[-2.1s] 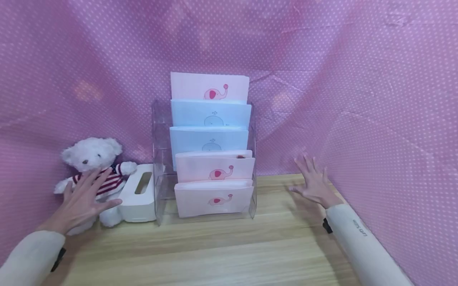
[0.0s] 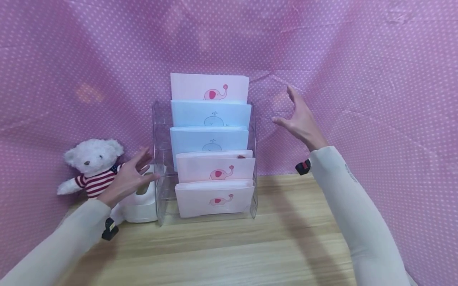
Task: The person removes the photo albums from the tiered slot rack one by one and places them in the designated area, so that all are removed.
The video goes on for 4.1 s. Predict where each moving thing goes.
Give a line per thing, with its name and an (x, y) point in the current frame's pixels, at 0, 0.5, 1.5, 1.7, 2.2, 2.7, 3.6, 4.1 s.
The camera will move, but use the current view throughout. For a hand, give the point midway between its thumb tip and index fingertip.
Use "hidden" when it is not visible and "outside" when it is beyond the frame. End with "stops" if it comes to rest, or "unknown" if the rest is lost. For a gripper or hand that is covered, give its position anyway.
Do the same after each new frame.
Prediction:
pink elephant photo album: (210, 91) (210, 91) (210, 91) (210, 91) (208, 91) (208, 92) (231, 71) (247, 71)
right hand: (276, 102) (256, 86) (236, 79) (234, 81) (226, 82) (228, 78) (255, 58) (272, 60)

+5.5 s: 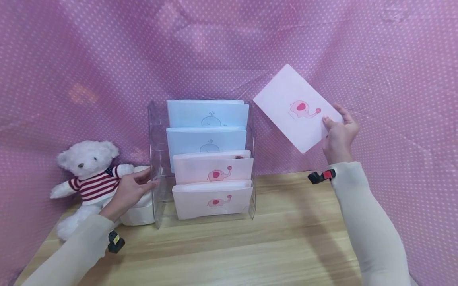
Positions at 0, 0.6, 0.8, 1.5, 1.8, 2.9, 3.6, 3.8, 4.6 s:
pink elephant photo album: (296, 108) (288, 141) (287, 153) (281, 176) (280, 180) (275, 194) stops
right hand: (324, 109) (312, 140) (307, 151) (299, 174) (298, 179) (286, 200) (283, 202) (288, 192) (290, 121)

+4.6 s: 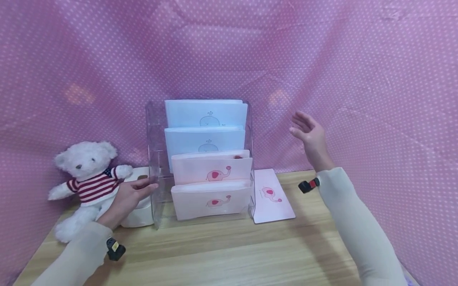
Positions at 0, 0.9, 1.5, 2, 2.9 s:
right hand: (288, 121) (241, 95) (224, 105) (220, 108) (221, 104)

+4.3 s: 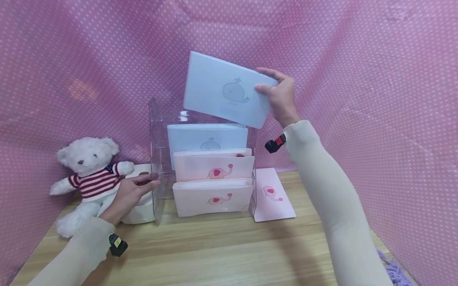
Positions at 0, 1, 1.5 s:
blue whale photo album: (229, 89) (252, 86) (264, 91)
right hand: (253, 79) (279, 79) (291, 85)

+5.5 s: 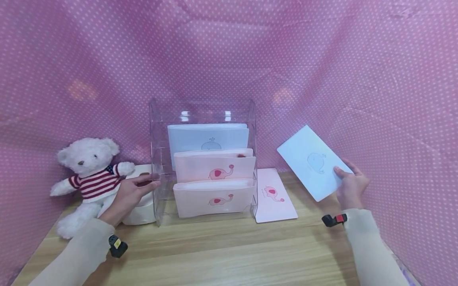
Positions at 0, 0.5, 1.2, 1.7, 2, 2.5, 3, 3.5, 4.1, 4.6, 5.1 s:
blue whale photo album: (314, 162) (310, 170) (309, 175) (309, 179) (309, 180) (308, 184) (305, 189) (303, 190) (304, 191) (305, 191) (317, 187)
right hand: (334, 161) (330, 168) (328, 172) (327, 176) (327, 178) (328, 183) (323, 190) (321, 194) (320, 194) (320, 193) (315, 165)

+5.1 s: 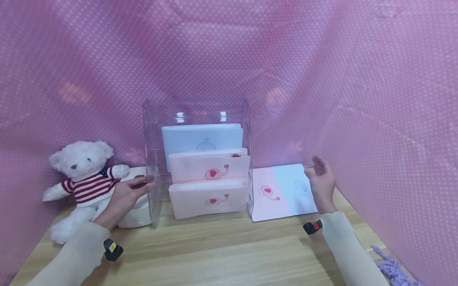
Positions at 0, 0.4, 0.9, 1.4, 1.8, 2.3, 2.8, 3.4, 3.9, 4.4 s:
blue whale photo album: (203, 142) (203, 142) (203, 142) (203, 142) (202, 144) (200, 144) (200, 143) (211, 122) (216, 113) (217, 114)
right hand: (309, 162) (287, 137) (249, 119) (229, 124) (219, 132) (214, 134) (217, 129) (230, 108) (238, 99) (244, 101)

